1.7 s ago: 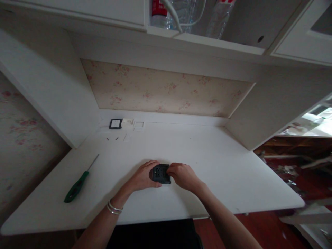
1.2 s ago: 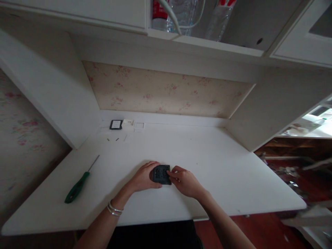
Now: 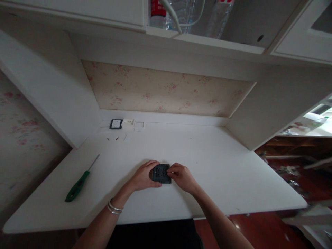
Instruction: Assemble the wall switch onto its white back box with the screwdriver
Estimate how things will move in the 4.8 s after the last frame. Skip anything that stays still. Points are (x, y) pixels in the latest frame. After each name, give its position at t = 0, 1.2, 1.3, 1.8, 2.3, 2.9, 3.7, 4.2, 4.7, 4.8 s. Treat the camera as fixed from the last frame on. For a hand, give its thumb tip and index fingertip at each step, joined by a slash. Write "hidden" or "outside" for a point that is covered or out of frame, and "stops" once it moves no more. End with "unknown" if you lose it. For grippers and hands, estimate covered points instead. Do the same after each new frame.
green-handled screwdriver: (81, 182) (81, 182) (81, 182) (81, 182) (81, 182) (81, 182) (81, 182) (81, 182) (117, 177) (140, 182)
left hand: (159, 187)/(162, 164) (160, 186)/(162, 164) (159, 186)/(162, 164) (159, 186)/(162, 164) (159, 186)/(161, 164) (160, 187)/(162, 164) (160, 187)/(162, 164) (111, 173)/(107, 165) (117, 170)/(121, 169) (136, 175)/(140, 172)
right hand: (169, 173)/(166, 174) (171, 172)/(169, 173) (171, 171)/(169, 172) (171, 171)/(168, 173) (168, 171)/(171, 169) (171, 168)/(171, 170) (172, 170)/(171, 171) (183, 179)/(182, 182) (159, 208)/(157, 196) (149, 213)/(149, 191)

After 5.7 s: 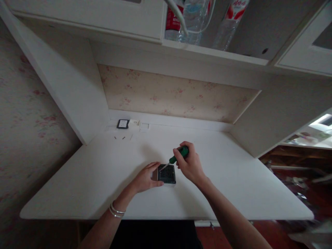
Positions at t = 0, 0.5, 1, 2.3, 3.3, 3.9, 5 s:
green-handled screwdriver: (175, 158) (172, 158) (171, 159) (162, 155) stops
right hand: (175, 151)/(180, 146) (170, 152)/(174, 148) (169, 153)/(172, 149) (160, 159)/(158, 150) (160, 161)/(163, 148) (162, 159)/(162, 147) (162, 158)/(162, 147)

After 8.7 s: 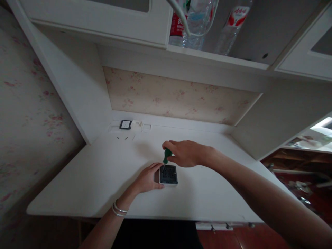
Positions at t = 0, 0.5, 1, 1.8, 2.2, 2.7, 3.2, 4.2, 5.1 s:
green-handled screwdriver: (167, 157) (167, 157) (167, 158) (185, 157) (184, 158) (183, 158) (180, 155) (182, 159) (180, 158)
right hand: (167, 158)/(166, 148) (163, 156)/(170, 149) (163, 157)/(171, 148) (186, 152)/(187, 149) (186, 152)/(187, 150) (185, 158)/(182, 152) (178, 158)/(177, 148) (181, 161)/(182, 151) (180, 161)/(180, 151)

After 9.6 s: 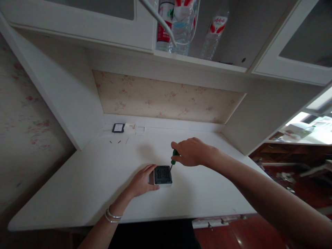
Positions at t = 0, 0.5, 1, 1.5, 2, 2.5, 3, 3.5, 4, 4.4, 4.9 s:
green-handled screwdriver: (174, 157) (171, 157) (173, 158) (173, 158) (175, 158) (179, 155) (188, 162) (180, 170) stops
dark switch module with white back box: (163, 176) (162, 176) (163, 175) (163, 175) (163, 177) (163, 177) (162, 165) (160, 156) stops
white switch rocker cover: (129, 141) (129, 141) (129, 141) (129, 141) (129, 141) (129, 141) (129, 141) (129, 141) (129, 141) (130, 139) (146, 147)
left hand: (157, 188)/(157, 165) (158, 188)/(158, 165) (158, 189)/(158, 166) (158, 188)/(158, 166) (158, 188)/(157, 167) (158, 187)/(157, 166) (158, 176)/(155, 158) (154, 164)/(155, 151) (140, 153)/(141, 147) (131, 143)/(130, 141) (146, 150)/(145, 147)
right hand: (174, 158)/(175, 150) (170, 159)/(170, 151) (172, 159)/(176, 151) (171, 159)/(176, 150) (173, 161)/(178, 151) (178, 156)/(182, 150) (192, 166)/(194, 164) (183, 176)/(185, 173) (184, 174)/(185, 172) (185, 173)/(186, 171) (186, 172)/(186, 171)

